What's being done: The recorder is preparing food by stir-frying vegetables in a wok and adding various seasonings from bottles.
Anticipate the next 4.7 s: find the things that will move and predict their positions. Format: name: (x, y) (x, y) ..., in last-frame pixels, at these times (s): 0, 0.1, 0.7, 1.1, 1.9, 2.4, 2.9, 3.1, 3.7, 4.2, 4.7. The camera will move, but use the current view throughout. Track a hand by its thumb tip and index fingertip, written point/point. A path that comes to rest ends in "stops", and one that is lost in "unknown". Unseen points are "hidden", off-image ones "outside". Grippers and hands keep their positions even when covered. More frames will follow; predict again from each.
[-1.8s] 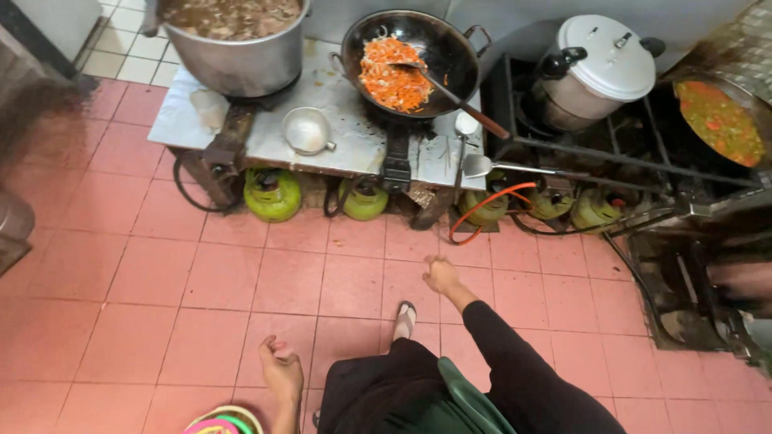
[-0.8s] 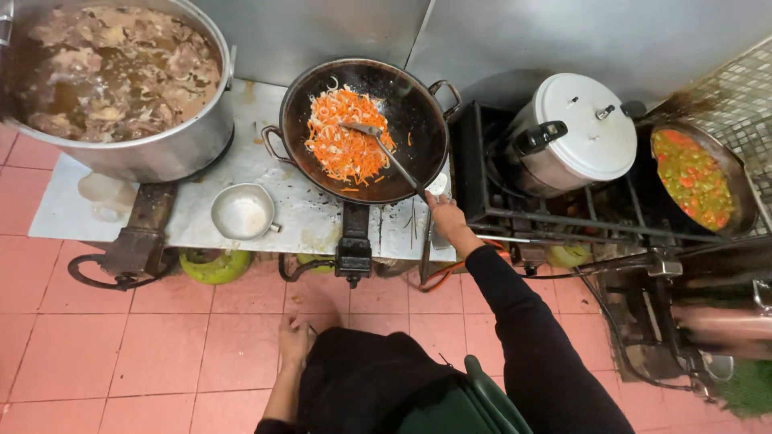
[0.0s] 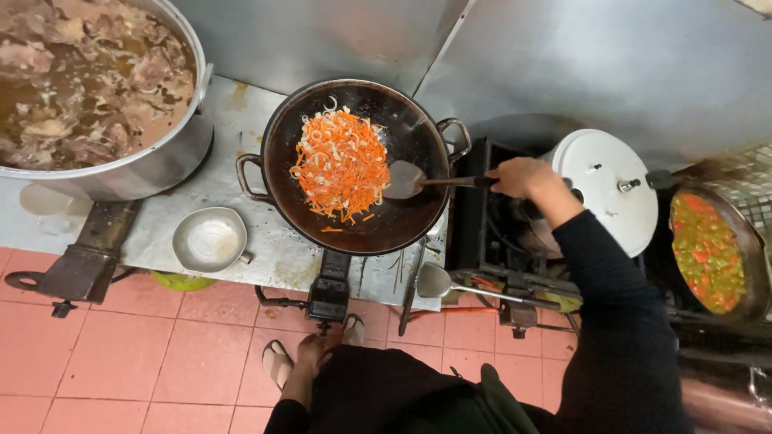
metal spatula with wooden handle: (449, 182) (432, 176) (423, 169) (409, 213) (390, 225) (465, 158) (392, 111) (395, 139) (425, 212) (379, 212) (380, 203)
left hand: (333, 349)/(331, 329) (314, 333)/(316, 327) (256, 349)/(249, 348) (216, 412)/(211, 417) (214, 357)/(208, 353) (215, 375)/(209, 375) (251, 396)/(245, 397) (253, 384)/(245, 385) (239, 377)/(232, 377) (199, 363)/(193, 361) (183, 381)/(178, 379)
right hand: (497, 190)/(489, 176) (464, 189)/(458, 178) (462, 178)/(458, 166) (450, 226)/(448, 219) (439, 264)/(431, 241) (498, 179)/(498, 169) (434, 110)/(419, 99) (430, 135)/(408, 125) (482, 206)/(466, 199) (422, 251)/(415, 235) (401, 238)/(393, 239)

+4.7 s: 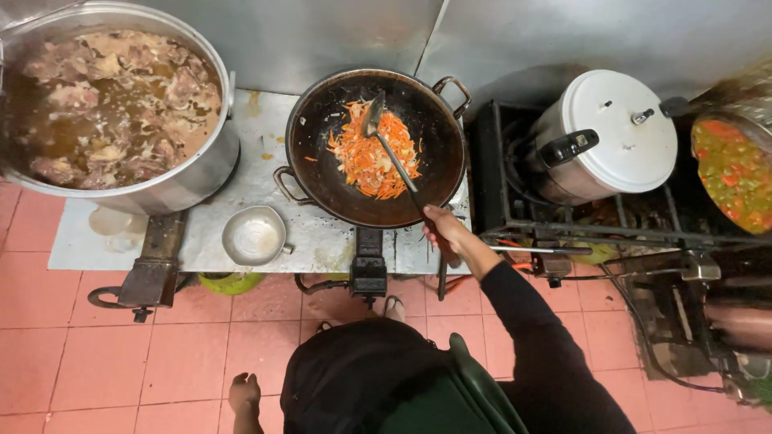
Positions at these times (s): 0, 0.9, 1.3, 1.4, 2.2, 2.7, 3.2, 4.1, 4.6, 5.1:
metal spatula with wooden handle: (404, 177) (415, 179) (442, 156) (449, 147) (419, 181) (425, 188) (424, 199) (398, 176) hidden hidden
left hand: (252, 372)/(246, 372) (276, 380)/(268, 382) (272, 360)/(266, 361) (277, 356)/(271, 355) (269, 376)/(262, 377) (270, 360)/(264, 359) (255, 382)/(250, 380) (368, 352)/(361, 345) (494, 357)/(489, 350) unknown
right hand: (428, 208)/(421, 211) (434, 198)/(432, 188) (487, 182)/(476, 159) (488, 169)/(479, 147) (443, 204)/(441, 189) (477, 213)/(463, 194) (464, 231)/(457, 208) outside/(514, 420) outside outside

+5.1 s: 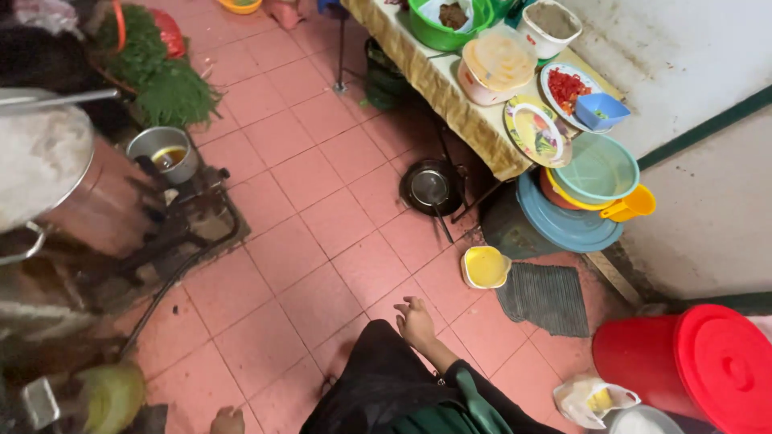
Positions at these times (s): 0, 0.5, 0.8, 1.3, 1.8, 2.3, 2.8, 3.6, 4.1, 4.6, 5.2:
right hand: (398, 320)/(394, 309) (353, 130)/(349, 123) (296, 53)/(289, 48) (302, 1)/outside outside outside outside outside outside outside outside

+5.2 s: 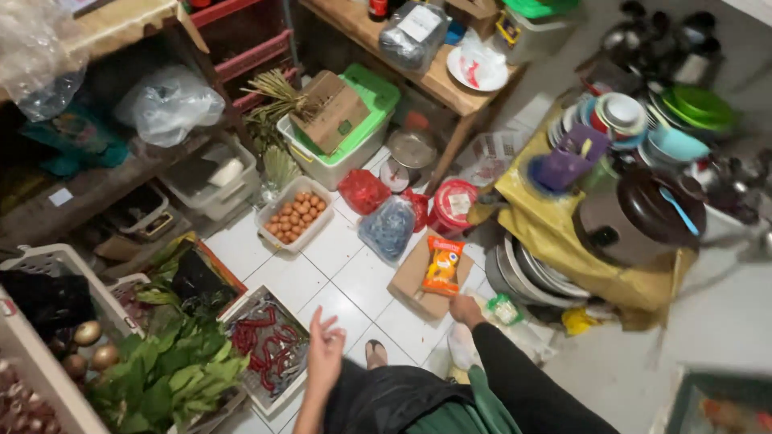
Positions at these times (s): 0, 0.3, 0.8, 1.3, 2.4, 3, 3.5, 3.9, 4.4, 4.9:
sauce bottle with red cap and red label: hidden outside outside outside (233, 10) (241, 98) (252, 121) (248, 115) (247, 136) (240, 236)
dark sauce bottle with yellow cap: hidden hidden outside outside outside outside outside outside (259, 40) (236, 152)
left hand: (343, 336)/(320, 309) (301, 277)/(291, 261) (230, 146)/(221, 130) (263, 155)/(247, 149) (245, 37)/(220, 26) (242, 54)/(236, 52) (245, 80)/(238, 79) (242, 73)/(235, 72) (229, 93)/(223, 96) (211, 196)/(222, 203)
right hand: (452, 307)/(454, 309) (386, 254)/(383, 253) (330, 148)/(330, 148) outside outside outside outside outside (234, 13)/(243, 16) (212, 138)/(220, 131)

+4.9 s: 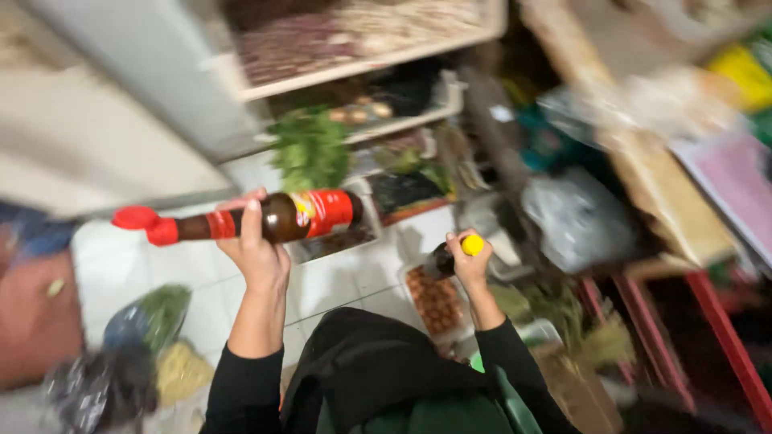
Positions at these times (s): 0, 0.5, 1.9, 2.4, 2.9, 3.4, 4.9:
sauce bottle with red cap and red label: (275, 218) outside outside outside outside outside outside
dark sauce bottle with yellow cap: (449, 257) (237, 227) outside outside outside outside outside
left hand: (259, 199)/(252, 207) outside outside outside outside outside outside
right hand: (448, 236)/(454, 247) (239, 188)/(257, 196) outside outside outside outside outside

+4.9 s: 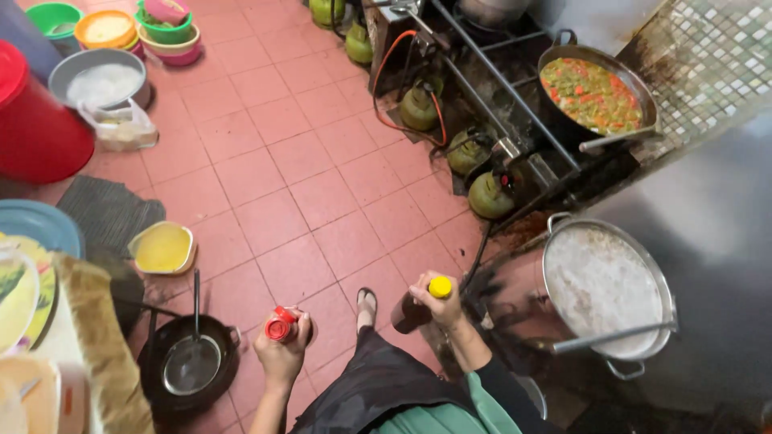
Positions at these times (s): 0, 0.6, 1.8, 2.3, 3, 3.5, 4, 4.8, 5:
sauce bottle with red cap and red label: (287, 327) (241, 132) outside outside stops
dark sauce bottle with yellow cap: (417, 306) (355, 46) outside outside outside outside outside outside outside
left hand: (303, 318)/(297, 318) (242, 126)/(238, 128) outside outside outside outside outside outside outside
right hand: (414, 290)/(421, 295) (359, 42)/(365, 44) outside outside outside outside outside outside outside

